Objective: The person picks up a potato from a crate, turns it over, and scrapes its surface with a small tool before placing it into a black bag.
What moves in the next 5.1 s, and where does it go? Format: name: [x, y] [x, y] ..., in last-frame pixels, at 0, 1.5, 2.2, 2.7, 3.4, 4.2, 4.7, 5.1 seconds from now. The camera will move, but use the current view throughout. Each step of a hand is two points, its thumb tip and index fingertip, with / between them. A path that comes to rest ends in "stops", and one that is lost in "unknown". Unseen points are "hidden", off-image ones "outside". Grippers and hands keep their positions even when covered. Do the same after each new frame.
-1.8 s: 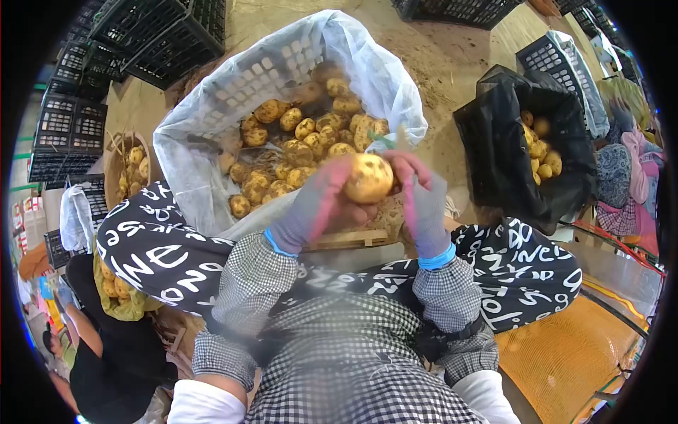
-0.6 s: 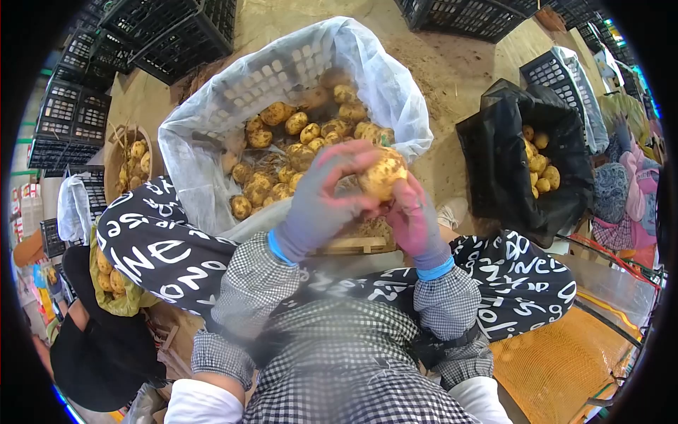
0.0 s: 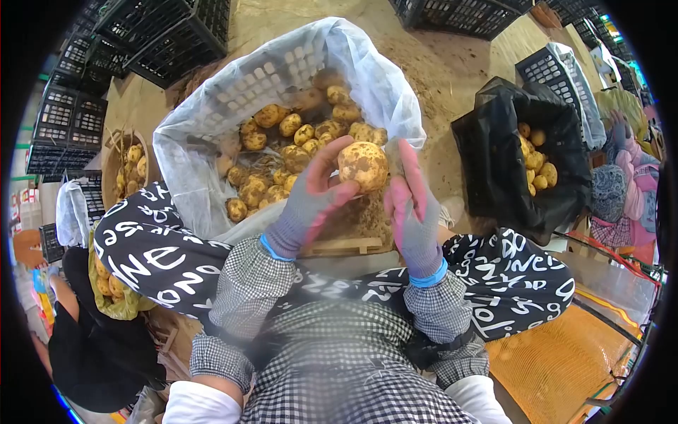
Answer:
round dirt-patched yellow potato: [362, 166] [355, 173] [511, 141] hidden hidden hidden hidden hidden
small yellow potato: hidden hidden hidden [366, 126] [359, 184] [368, 172] [361, 173] [352, 179]
small scraper with green cord: [394, 158] [374, 162] [437, 147] [478, 139] [394, 151] [389, 150] [383, 156] [369, 171]
left hand: [357, 185]/[350, 140] [360, 190]/[349, 153] [331, 127]/[327, 126] [369, 143]/[363, 114] [352, 192]/[359, 156] [364, 198]/[360, 149] [372, 196]/[362, 143] [364, 206]/[355, 149]
right hand: [398, 180]/[405, 144] [384, 186]/[385, 158] [529, 156]/[513, 138] [465, 153]/[460, 135] [363, 206]/[370, 162] [375, 186]/[371, 156] [383, 175]/[368, 163] [377, 193]/[375, 160]

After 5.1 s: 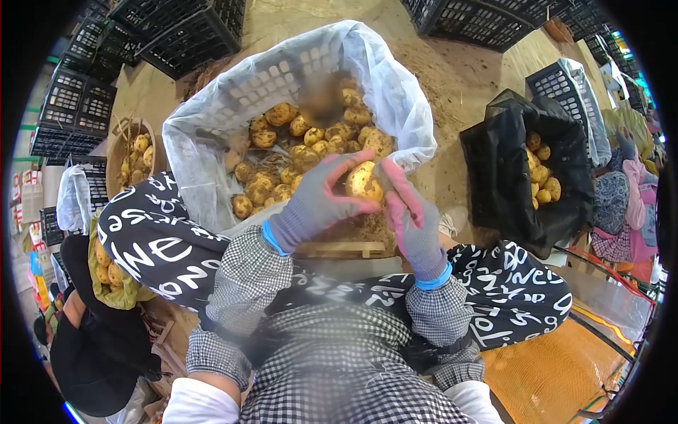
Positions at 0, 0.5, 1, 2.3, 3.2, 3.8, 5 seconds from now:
small yellow potato: [366, 183] [385, 182] [548, 156] hidden hidden hidden hidden
large oblong yellow potato: hidden hidden hidden [352, 176] [369, 163] [361, 167] [387, 185]
small scraper with green cord: [381, 176] [461, 173] [522, 173] [391, 153] [414, 149] hidden [406, 151]
left hand: [375, 210]/[369, 153] [382, 207]/[384, 154] [358, 138]/[346, 130] [352, 172]/[345, 149] [369, 197]/[347, 131] [371, 193]/[348, 135] [357, 187]/[358, 154]
right hand: [389, 199]/[387, 166] [382, 195]/[380, 168] [535, 179]/[533, 159] [388, 170]/[382, 159] [389, 194]/[390, 147] [403, 193]/[376, 157] [392, 200]/[396, 160]

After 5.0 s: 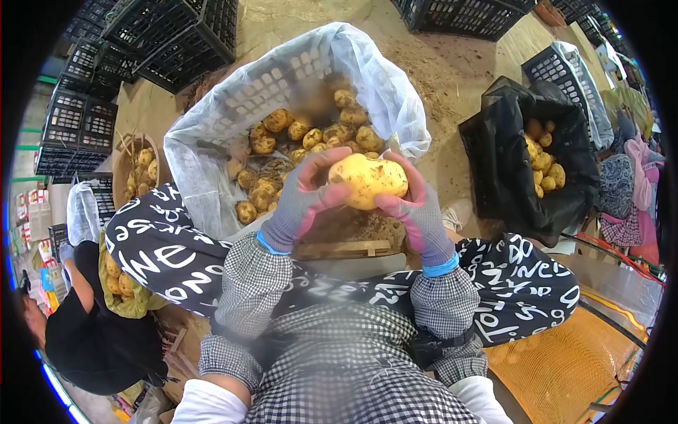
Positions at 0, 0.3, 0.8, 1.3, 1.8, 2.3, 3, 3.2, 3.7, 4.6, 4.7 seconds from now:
large oblong yellow potato: [368, 180] [367, 178] [368, 178] [382, 174] [429, 157] [542, 145] stops
small scraper with green cord: [394, 146] [403, 143] [398, 143] [412, 143] [456, 151] [493, 161] [403, 143] [405, 145] [375, 147] [390, 149] [387, 148]
left hand: [346, 186]/[347, 153] [327, 154]/[345, 148] [332, 182]/[352, 160] [343, 152]/[360, 147] [340, 116]/[356, 115] [356, 172]/[354, 154] [372, 171]/[362, 152] [348, 155]/[358, 144] [334, 164]/[347, 153] [361, 181]/[357, 159] [361, 180]/[358, 159]
right hand: [381, 195]/[386, 156] [385, 198]/[391, 153] [374, 205]/[389, 152] [381, 199]/[401, 155] [470, 156]/[441, 148] [507, 151]/[498, 133] [366, 197]/[389, 147] [361, 204]/[385, 155] [360, 207]/[366, 156] [377, 177]/[382, 162] [378, 177]/[382, 163]

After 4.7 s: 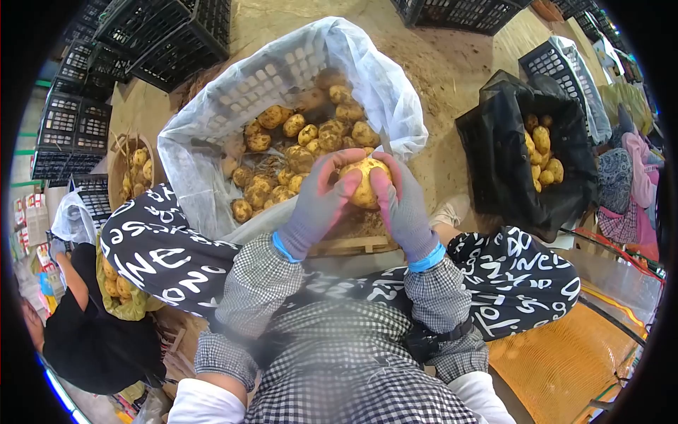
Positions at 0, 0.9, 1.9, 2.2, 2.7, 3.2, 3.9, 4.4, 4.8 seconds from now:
oval muddy yellow potato: [366, 182] [346, 157] [348, 162] [349, 154] [372, 170] [368, 171] [356, 162] stops
small scraper with green cord: [385, 143] [364, 161] [370, 158] [392, 155] [412, 137] [400, 143] [383, 151] [384, 150] [379, 154]
left hand: [358, 176]/[355, 155] [346, 157]/[340, 130] [321, 150]/[347, 147] [332, 153]/[345, 138] [373, 202]/[361, 141] [375, 206]/[357, 139] [371, 194]/[345, 133] stops
right hand: [375, 173]/[379, 158] [368, 184]/[368, 155] [372, 182]/[370, 158] [393, 171]/[398, 142] [366, 187]/[391, 142] [400, 165]/[392, 141] [389, 174]/[389, 144] stops

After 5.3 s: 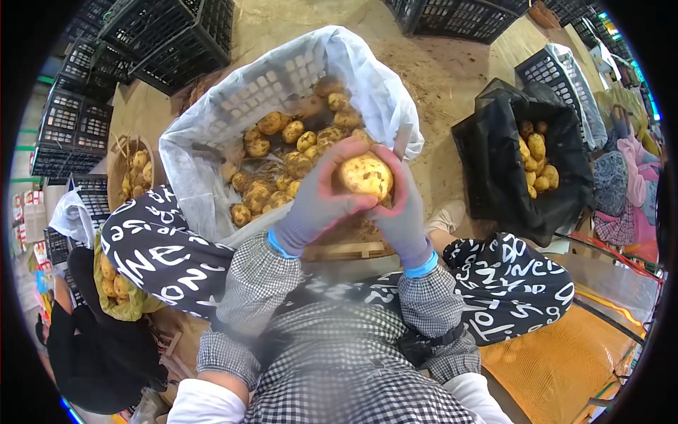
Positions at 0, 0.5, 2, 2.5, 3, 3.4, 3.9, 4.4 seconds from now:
oval muddy yellow potato: [366, 177] [401, 164] hidden hidden hidden hidden hidden hidden
small round yellow potato: hidden hidden [379, 165] [442, 174] hidden hidden hidden hidden
round speckled yellow potato: hidden hidden hidden hidden hidden [341, 129] [349, 184] [352, 179]
small scraper with green cord: [402, 142] [436, 132] [384, 137] hidden hidden hidden hidden hidden
left hand: [366, 189]/[361, 146] [341, 133]/[354, 125] [358, 165]/[354, 123] [317, 168]/[304, 149] [316, 140]/[328, 143] [321, 113]/[334, 113] [324, 145]/[332, 147] [345, 157]/[348, 138]
right hand: [358, 200]/[381, 149] [382, 175]/[409, 143] [385, 178]/[382, 145] [435, 187]/[443, 147] unknown

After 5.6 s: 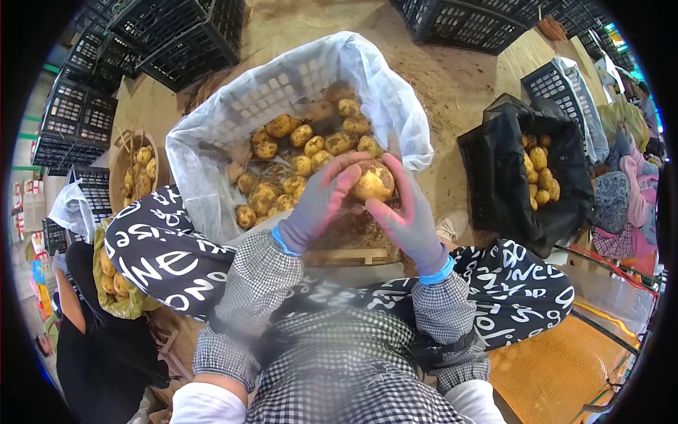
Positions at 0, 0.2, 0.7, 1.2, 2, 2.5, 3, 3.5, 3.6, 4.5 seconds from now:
round speckled yellow potato: [372, 181] [373, 183] [379, 188] [371, 185] [374, 189] [372, 179] [536, 148] hidden hidden hidden
large oval yellow potato: hidden hidden hidden hidden hidden hidden hidden [346, 161] [366, 172] [371, 181]
small scraper with green cord: [393, 144] [389, 147] [392, 149] [392, 150] [397, 143] [401, 158] [527, 179] [425, 152] [397, 148] [414, 143]
left hand: [358, 167]/[370, 162] [360, 174]/[370, 163] [376, 213]/[373, 163] [370, 212]/[368, 161] [378, 211]/[374, 166] [354, 172]/[365, 160] [314, 189]/[313, 167] [352, 153]/[344, 144] [364, 153]/[358, 152] [369, 205]/[364, 153]
right hand: [368, 203]/[387, 160] [380, 193]/[384, 162] [372, 191]/[384, 164] [386, 177]/[377, 170] [380, 213]/[383, 160] [409, 171]/[378, 167] [543, 175]/[536, 155] [395, 181]/[409, 151] [368, 199]/[386, 157] [376, 209]/[398, 157]

